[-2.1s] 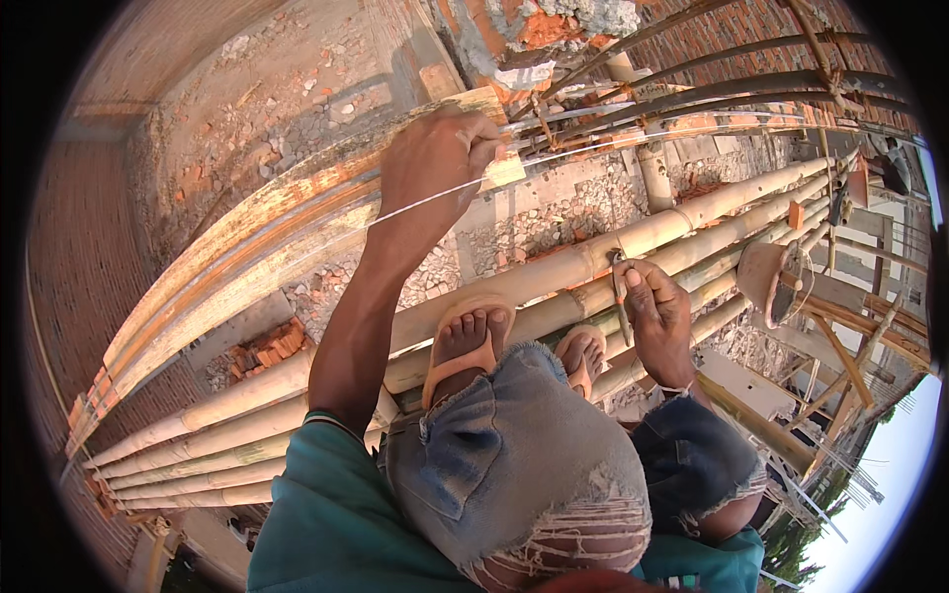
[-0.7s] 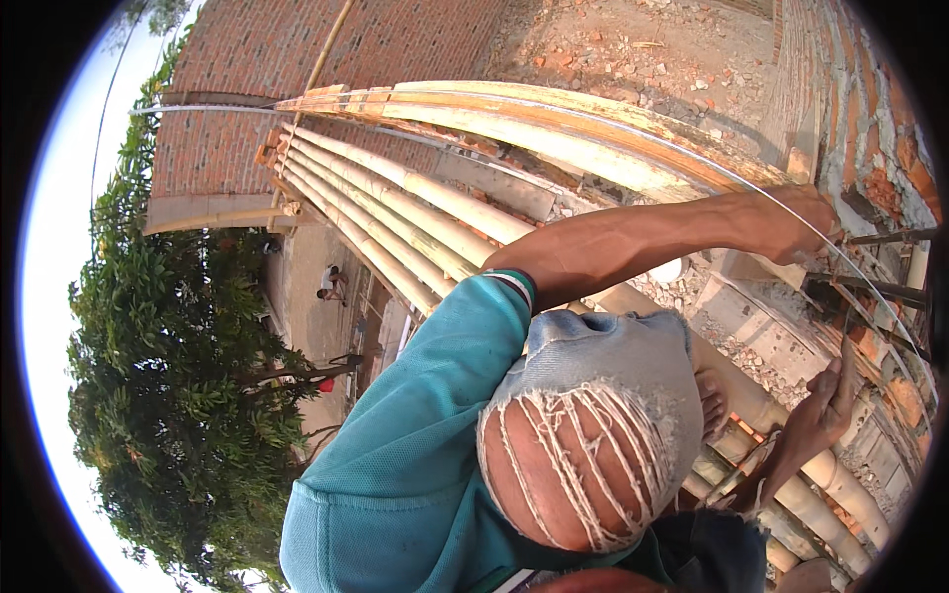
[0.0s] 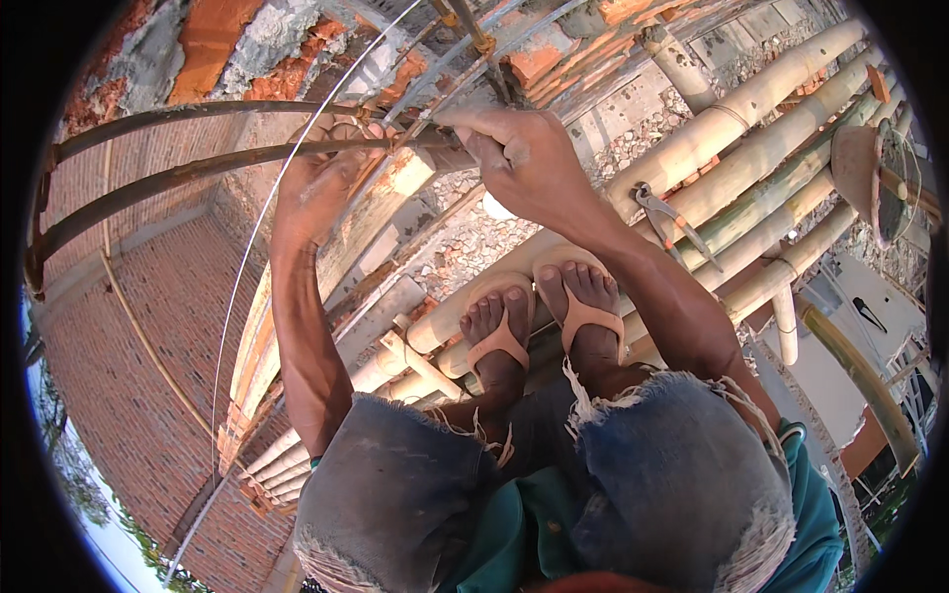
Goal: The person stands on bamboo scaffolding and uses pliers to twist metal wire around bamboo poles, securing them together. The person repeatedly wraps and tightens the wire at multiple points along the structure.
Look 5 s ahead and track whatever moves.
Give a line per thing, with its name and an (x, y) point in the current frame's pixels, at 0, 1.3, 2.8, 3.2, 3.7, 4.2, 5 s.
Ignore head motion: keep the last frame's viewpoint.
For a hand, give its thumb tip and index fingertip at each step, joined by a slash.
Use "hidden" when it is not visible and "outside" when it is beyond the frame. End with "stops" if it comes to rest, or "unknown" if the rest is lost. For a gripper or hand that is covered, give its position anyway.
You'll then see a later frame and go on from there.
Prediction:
left hand: (359, 160)/(367, 118) (368, 119)/(376, 118) (393, 121)/(407, 109) (394, 110)/(411, 101) (401, 132)/(414, 112) (391, 115)/(406, 110) (399, 115)/(411, 94)
right hand: (477, 134)/(449, 120) (479, 129)/(443, 109) (449, 120)/(449, 109) (466, 117)/(473, 117) (465, 122)/(470, 121) (470, 119)/(472, 110) (550, 186)/(555, 183)

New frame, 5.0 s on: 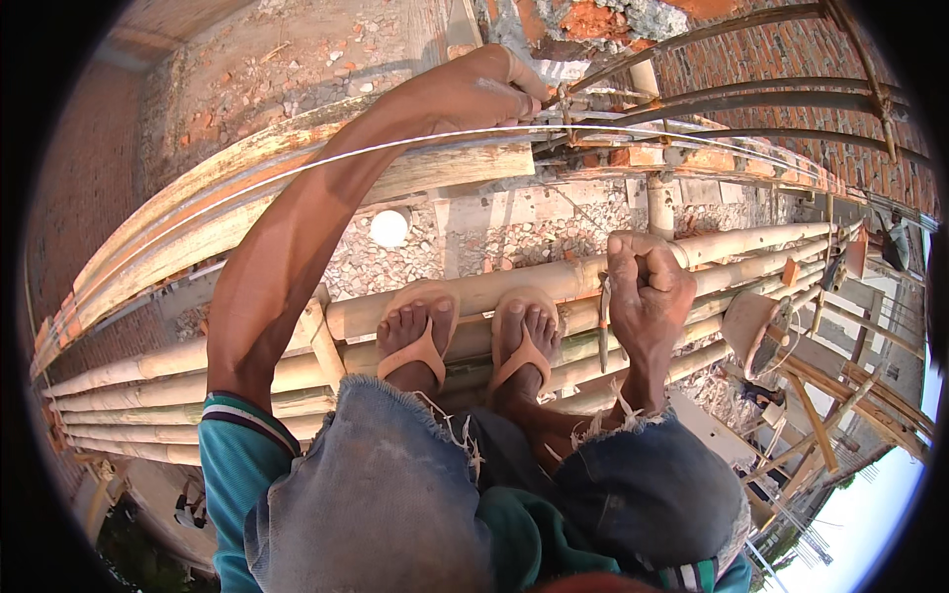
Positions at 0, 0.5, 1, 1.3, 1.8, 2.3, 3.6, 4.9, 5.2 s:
thin dark tie wire: (581, 212) (539, 180) (524, 232) (510, 219) (502, 184) (486, 192) (502, 169) (486, 231) (479, 235)
left hand: (539, 112)/(540, 103) (544, 125)/(520, 127) (544, 121)/(531, 106) (535, 129)/(523, 123) (531, 119)/(532, 111) (538, 118)/(534, 105) (539, 111)/(533, 103) (539, 102)/(526, 115) (526, 107)/(522, 106)
right hand: (615, 243)/(619, 243) (548, 202)/(531, 200) (543, 198)/(531, 189) (529, 189)/(522, 182) (512, 164)/(513, 167) (492, 176)/(489, 173) (520, 142)/(520, 146) (537, 148)/(533, 140) (542, 143)/(532, 137)

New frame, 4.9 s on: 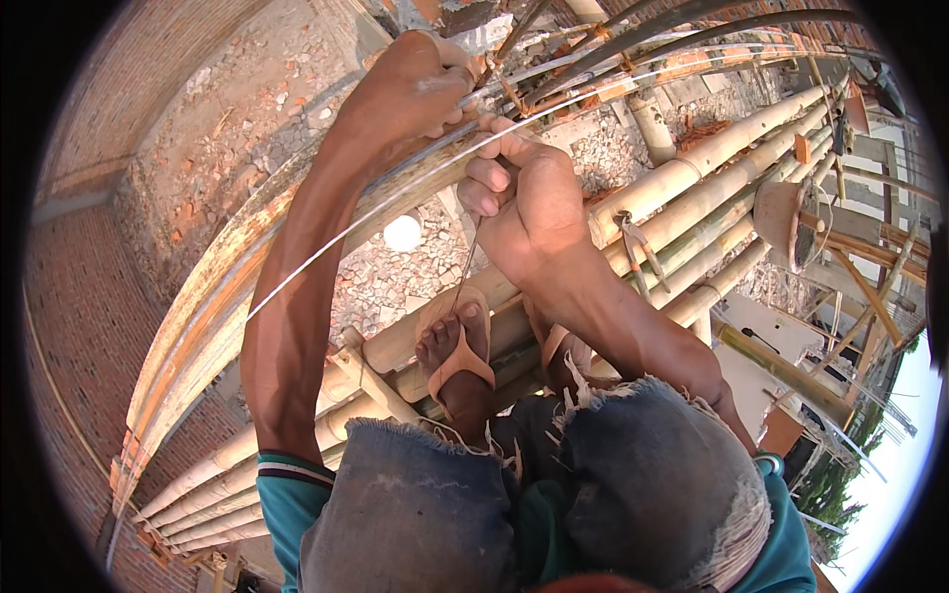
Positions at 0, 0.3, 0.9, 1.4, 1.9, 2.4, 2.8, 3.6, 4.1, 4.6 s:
thin dark tie wire: (476, 230) (472, 236) (491, 272) (470, 272) (436, 272) (459, 127) (475, 123) (491, 140) (479, 129) (515, 126)
left hand: (475, 77)/(469, 94) (465, 87)/(463, 85) (458, 79)/(460, 87) (463, 84)/(462, 93) (446, 99)/(458, 95) (473, 100)/(472, 104) (460, 101)/(452, 101) (459, 95)/(461, 102) (451, 93)/(451, 101) (454, 90)/(463, 95)
right hand: (493, 126)/(485, 119) (496, 119)/(482, 118) (494, 135)/(482, 121) (481, 132)/(468, 101) (459, 145)/(438, 99) (479, 197)/(460, 136) (512, 197)/(491, 130) (536, 200)/(522, 155) (510, 194)/(492, 141) (543, 152)/(532, 129)

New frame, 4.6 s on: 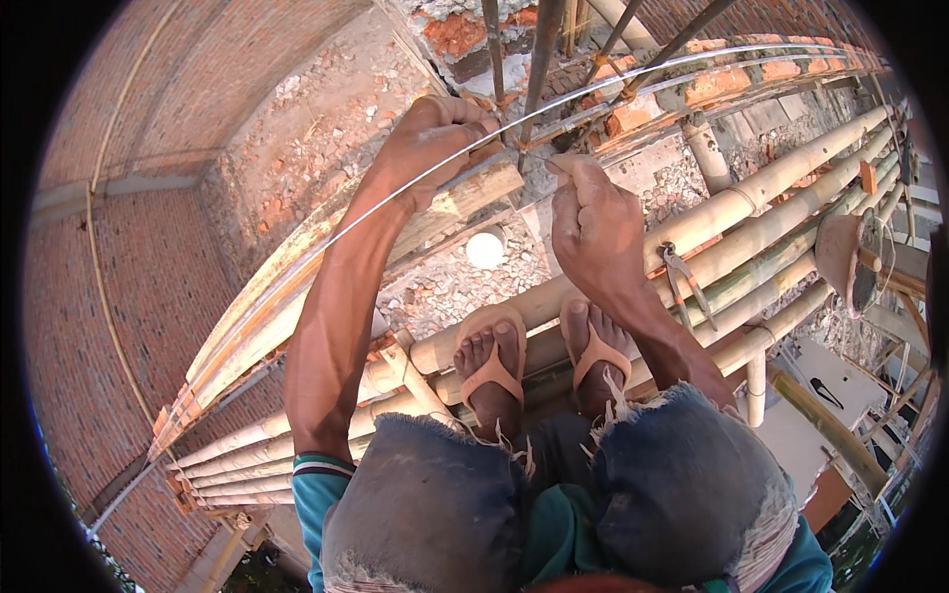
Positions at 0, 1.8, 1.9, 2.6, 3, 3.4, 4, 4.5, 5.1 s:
metal pliers with orange bands: (684, 283) (684, 283) (684, 283) (684, 283) (684, 283) (684, 283) (694, 268) (577, 257) (501, 219)
thin dark tie wire: (543, 157) (524, 287) (526, 287) (520, 278) (526, 285) (523, 161) (508, 229) (508, 229) (519, 137)
left hand: (482, 127)/(492, 131) (507, 134)/(504, 129) (508, 132)/(506, 128) (501, 117)/(502, 124) (499, 126)/(499, 124) (488, 133)/(500, 123) (479, 142)/(496, 134) (494, 130)/(511, 127) (499, 124)/(528, 122)
right hand: (564, 182)/(555, 160) (525, 161)/(527, 181) (526, 162)/(527, 183) (525, 155)/(533, 178) (527, 158)/(534, 178) (527, 169)/(526, 199) (687, 302)/(708, 278) (591, 294)/(587, 273) (513, 224)/(497, 233)

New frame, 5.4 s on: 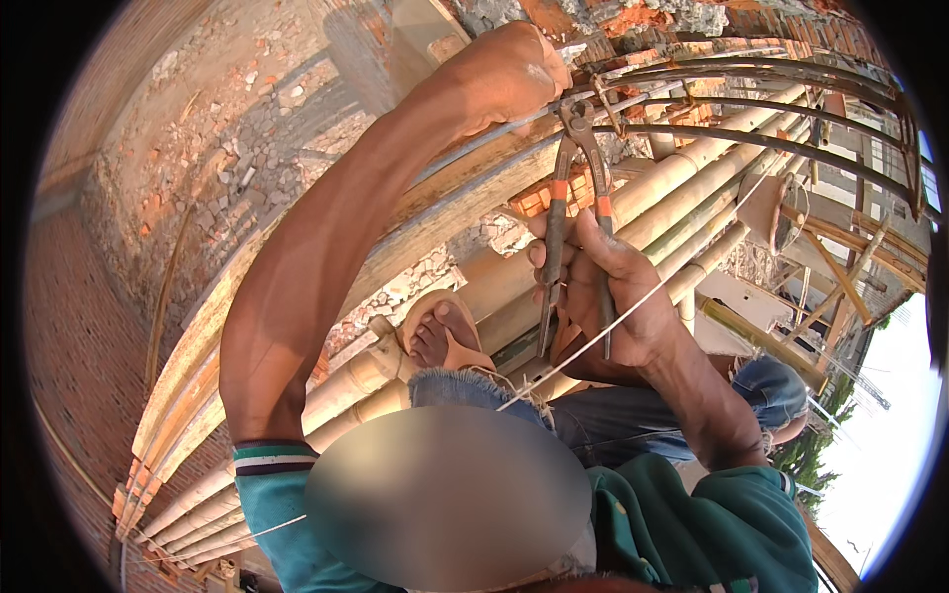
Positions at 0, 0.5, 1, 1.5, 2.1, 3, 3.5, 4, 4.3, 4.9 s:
metal pliers with orange bands: (581, 200) (584, 202) (582, 207) (595, 199) (606, 189) (595, 196) (591, 202) (570, 201) (548, 200) (598, 203)
thin dark tie wire: hidden hidden hidden hidden hidden hidden (596, 382) (528, 371) (505, 347) hidden
left hand: (542, 90)/(559, 89) (531, 94)/(533, 54) (614, 126)/(603, 154) (588, 112)/(606, 143) (554, 103)/(618, 151) (500, 135)/(477, 133) (499, 139)/(479, 136) (500, 140)/(476, 128) (502, 137)/(479, 131) (598, 176)/(573, 183)
right hand: (590, 205)/(542, 221) (551, 228)/(557, 233) (563, 239)/(600, 215) (570, 281)/(620, 214) (619, 272)/(600, 296) (601, 265)/(584, 299) (559, 296)/(577, 262) (541, 275)/(554, 282) (545, 264)/(527, 254) (576, 278)/(611, 264)

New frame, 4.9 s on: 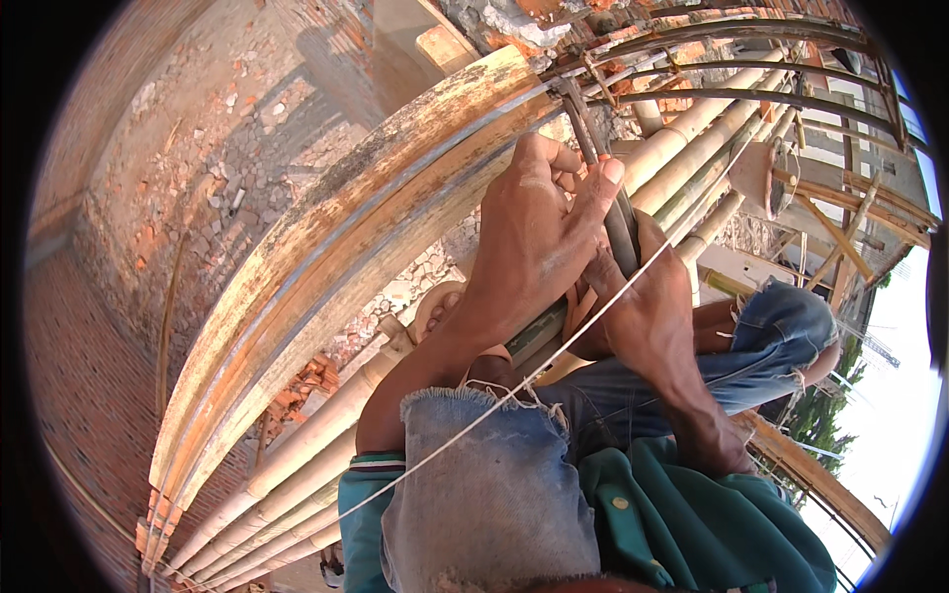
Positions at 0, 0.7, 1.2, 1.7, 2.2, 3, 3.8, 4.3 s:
metal pliers with orange bands: (601, 175) (597, 188) (599, 185) (601, 171) (594, 174) (573, 178) (593, 200) (609, 175)
thin dark tie wire: hidden hidden (596, 262) hidden hidden hidden (622, 396) (628, 390)
left hand: (599, 147)/(575, 157) (643, 132)/(628, 151) (597, 104)/(610, 137) (451, 145)/(409, 154) (462, 138)/(405, 176) (456, 145)/(409, 181) (626, 146)/(603, 160) (624, 109)/(627, 117)
right hand: (588, 250)/(619, 235) (578, 300)/(568, 299) (619, 238)/(594, 284) (612, 241)/(602, 287) (589, 246)/(583, 288) (554, 253)/(554, 301) (644, 267)/(576, 289) (607, 261)/(610, 286)

